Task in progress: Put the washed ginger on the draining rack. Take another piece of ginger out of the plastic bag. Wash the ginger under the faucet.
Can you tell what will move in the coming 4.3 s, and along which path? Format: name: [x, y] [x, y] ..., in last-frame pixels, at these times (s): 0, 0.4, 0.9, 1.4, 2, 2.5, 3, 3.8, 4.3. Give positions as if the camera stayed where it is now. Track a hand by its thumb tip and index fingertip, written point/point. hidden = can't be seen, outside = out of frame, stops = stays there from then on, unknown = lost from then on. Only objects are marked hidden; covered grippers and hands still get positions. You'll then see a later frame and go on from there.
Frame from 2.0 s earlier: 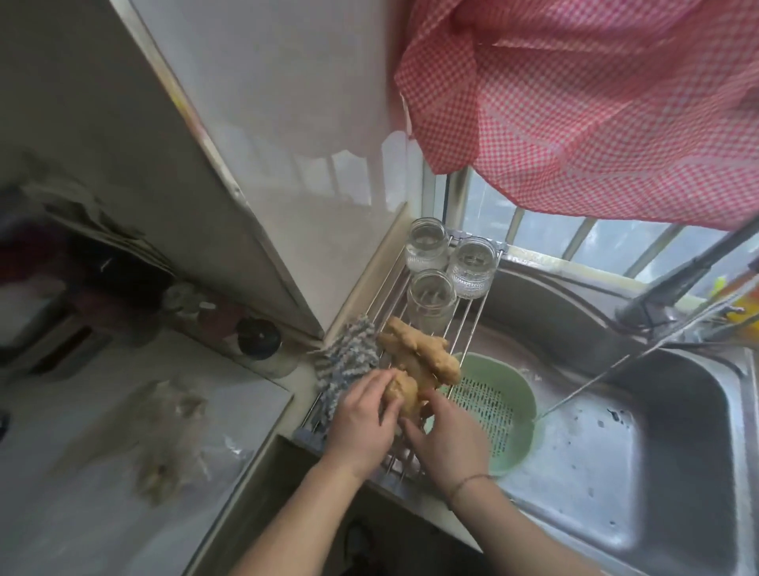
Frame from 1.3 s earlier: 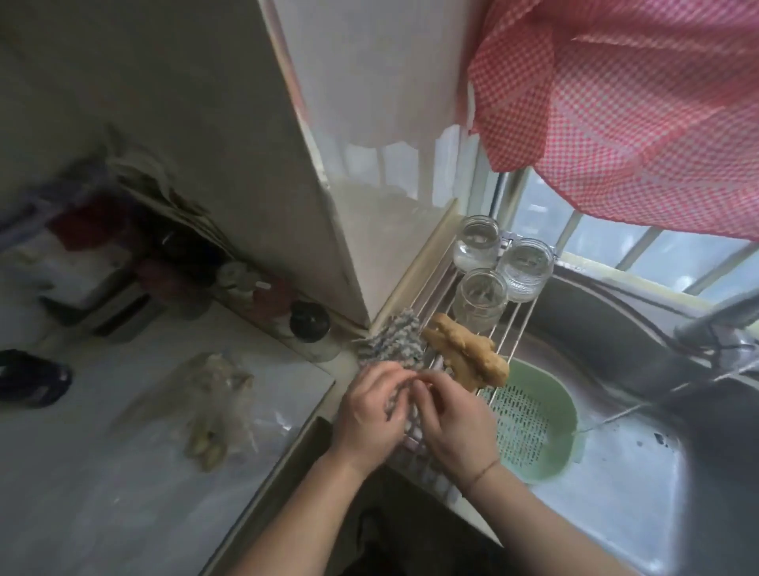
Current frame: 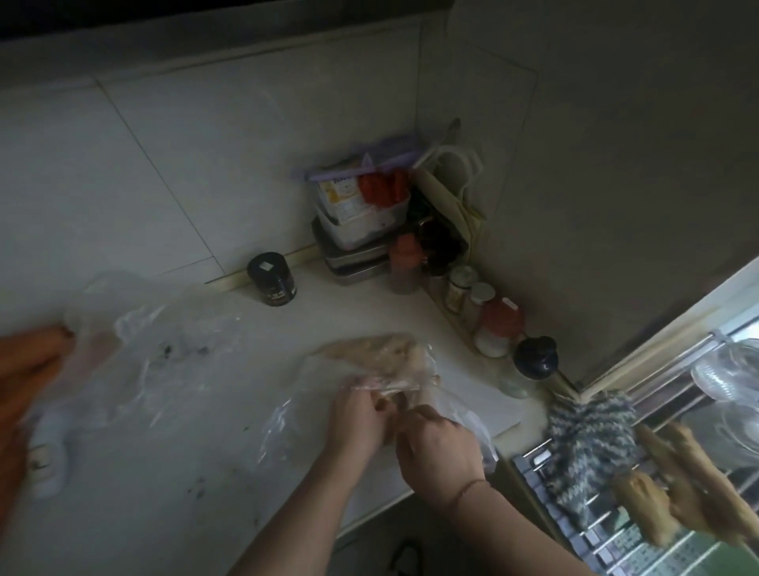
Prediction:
long knobby ginger piece: [389, 406] [374, 414] [371, 425] [680, 503] outside outside outside outside outside
left hand: [388, 397]/[385, 382] [363, 423]/[356, 406] [324, 428]/[326, 405] [713, 503]/[666, 443] outside outside outside outside outside
right hand: [400, 430]/[397, 434] [410, 425]/[407, 380] [406, 445]/[409, 425] [706, 551]/[746, 568] outside outside outside outside outside

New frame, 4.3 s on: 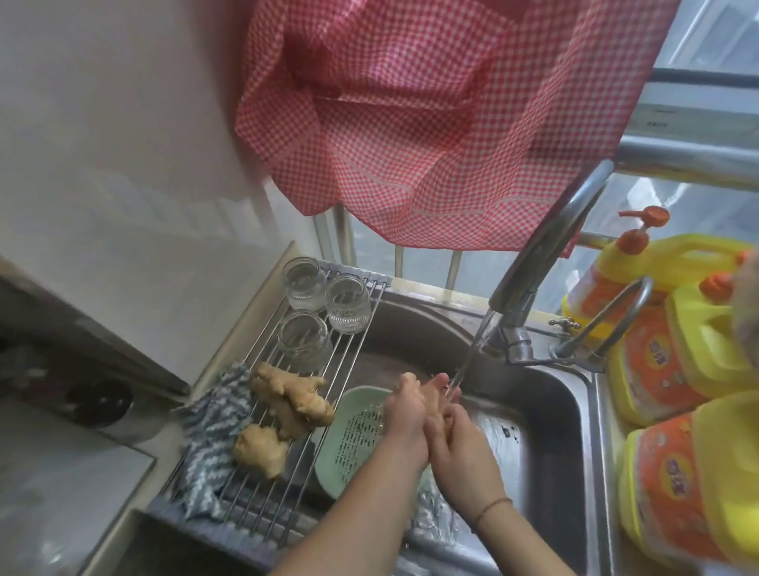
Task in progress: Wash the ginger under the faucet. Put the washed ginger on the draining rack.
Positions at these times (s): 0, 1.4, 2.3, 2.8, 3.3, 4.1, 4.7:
long knobby ginger piece: [433, 406] [426, 411] [427, 413] [419, 428] [332, 443] [277, 422] [274, 424]
left hand: [407, 377]/[437, 380] [408, 376]/[432, 379] [390, 373]/[409, 369] [392, 410]/[385, 404] [282, 428]/[289, 413] [196, 430]/[211, 412] outside
right hand: [424, 414]/[428, 425] [430, 441]/[446, 457] [439, 432]/[444, 422] [427, 459]/[422, 431] [327, 489]/[355, 452] [274, 462]/[279, 457] outside

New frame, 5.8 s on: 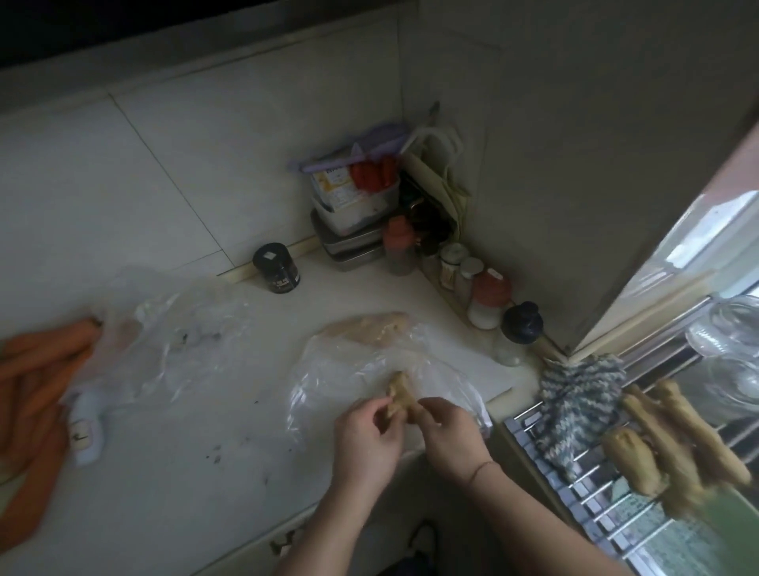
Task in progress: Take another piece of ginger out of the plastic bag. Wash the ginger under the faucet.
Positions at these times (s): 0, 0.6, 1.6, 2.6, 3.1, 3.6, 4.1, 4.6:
tapered ginger piece: [402, 397] [652, 494] outside outside outside outside outside outside
left hand: [398, 409]/[394, 397] [653, 467]/[632, 439] outside outside outside outside outside outside
right hand: [411, 405]/[408, 408] [722, 565]/[710, 513] outside outside outside outside outside outside

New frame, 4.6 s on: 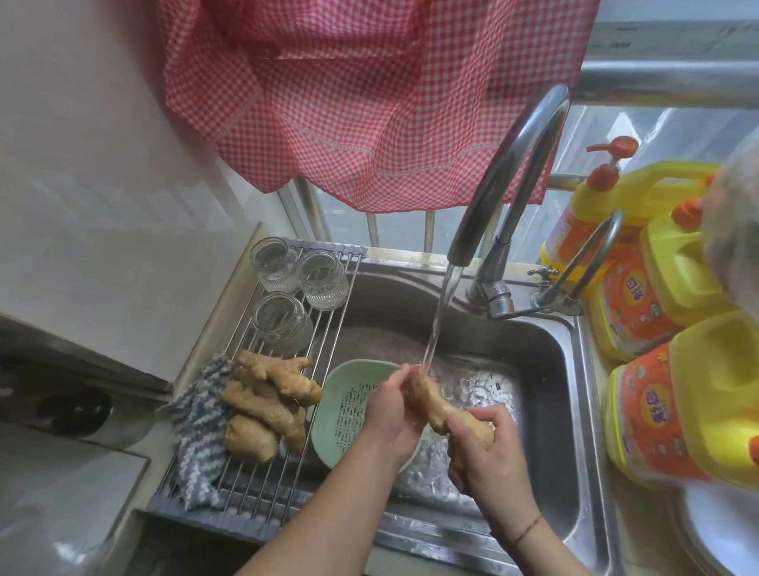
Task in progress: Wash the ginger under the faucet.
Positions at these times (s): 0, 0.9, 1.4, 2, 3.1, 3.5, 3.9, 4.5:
tapered ginger piece: [445, 411] [416, 389] [413, 379] [403, 370] [410, 379] [396, 373] [395, 369] [423, 356]
left hand: [411, 368]/[426, 375] [406, 392]/[417, 385] [401, 356]/[421, 362] [383, 356]/[411, 352] [394, 364]/[419, 372] [378, 356]/[401, 361] [380, 358]/[406, 365] [418, 367]/[434, 364]
right hand: [449, 415]/[468, 422] [427, 413]/[427, 390] [410, 396]/[426, 395] [407, 407]/[392, 368] [434, 384]/[418, 408] [433, 405]/[416, 387] [413, 388]/[414, 397] [411, 372]/[426, 392]

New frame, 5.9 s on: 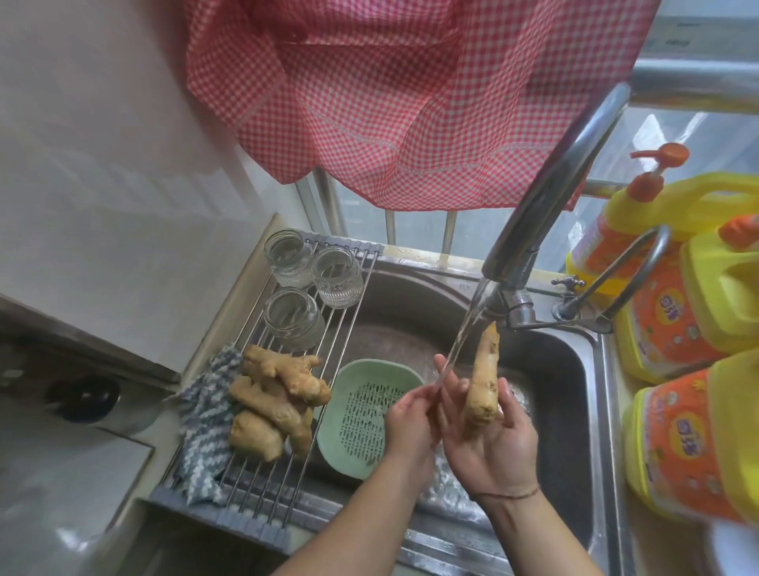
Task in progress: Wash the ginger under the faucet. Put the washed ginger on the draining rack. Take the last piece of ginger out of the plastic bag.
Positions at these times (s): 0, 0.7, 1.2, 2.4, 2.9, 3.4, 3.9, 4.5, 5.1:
tapered ginger piece: [484, 378] [523, 416] [441, 404] [263, 468] [232, 488] stops
left hand: [434, 400]/[447, 393] [440, 404]/[447, 400] [427, 386]/[442, 390] [228, 475]/[224, 428] outside outside outside outside outside
right hand: [496, 377]/[457, 383] [508, 415]/[487, 408] [424, 378]/[417, 397] [286, 496]/[286, 484] [58, 548]/[75, 527] outside outside outside outside

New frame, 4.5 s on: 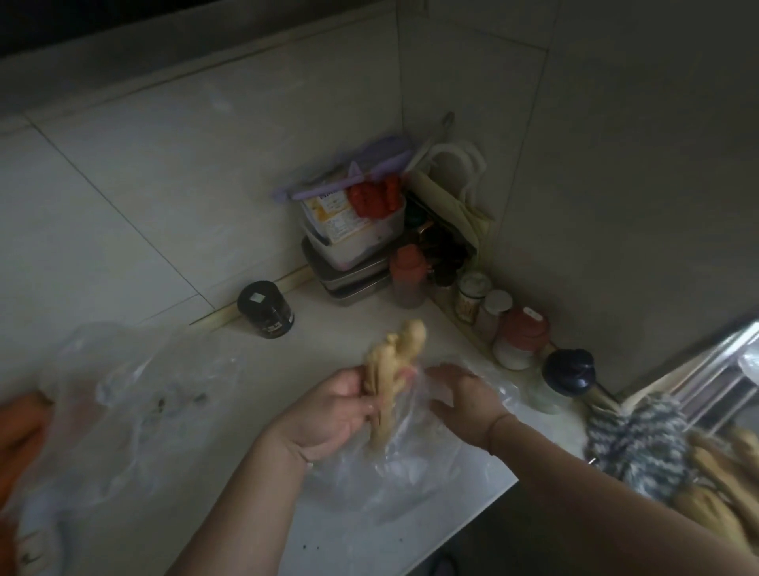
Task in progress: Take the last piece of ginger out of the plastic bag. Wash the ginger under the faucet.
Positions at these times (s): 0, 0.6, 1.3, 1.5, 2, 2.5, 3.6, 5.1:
large forked ginger piece: [389, 374] [297, 314] [452, 363] [607, 425] outside outside outside outside
clear plastic ginger bag: [409, 439] [401, 508] outside outside hidden hidden hidden hidden
left hand: [387, 404]/[406, 373] [310, 310]/[298, 280] [466, 356]/[474, 321] [639, 423]/[639, 385] outside outside outside outside
right hand: [427, 399]/[425, 367] [398, 400]/[392, 370] [524, 388]/[502, 368] [705, 469]/[651, 478] outside outside outside outside

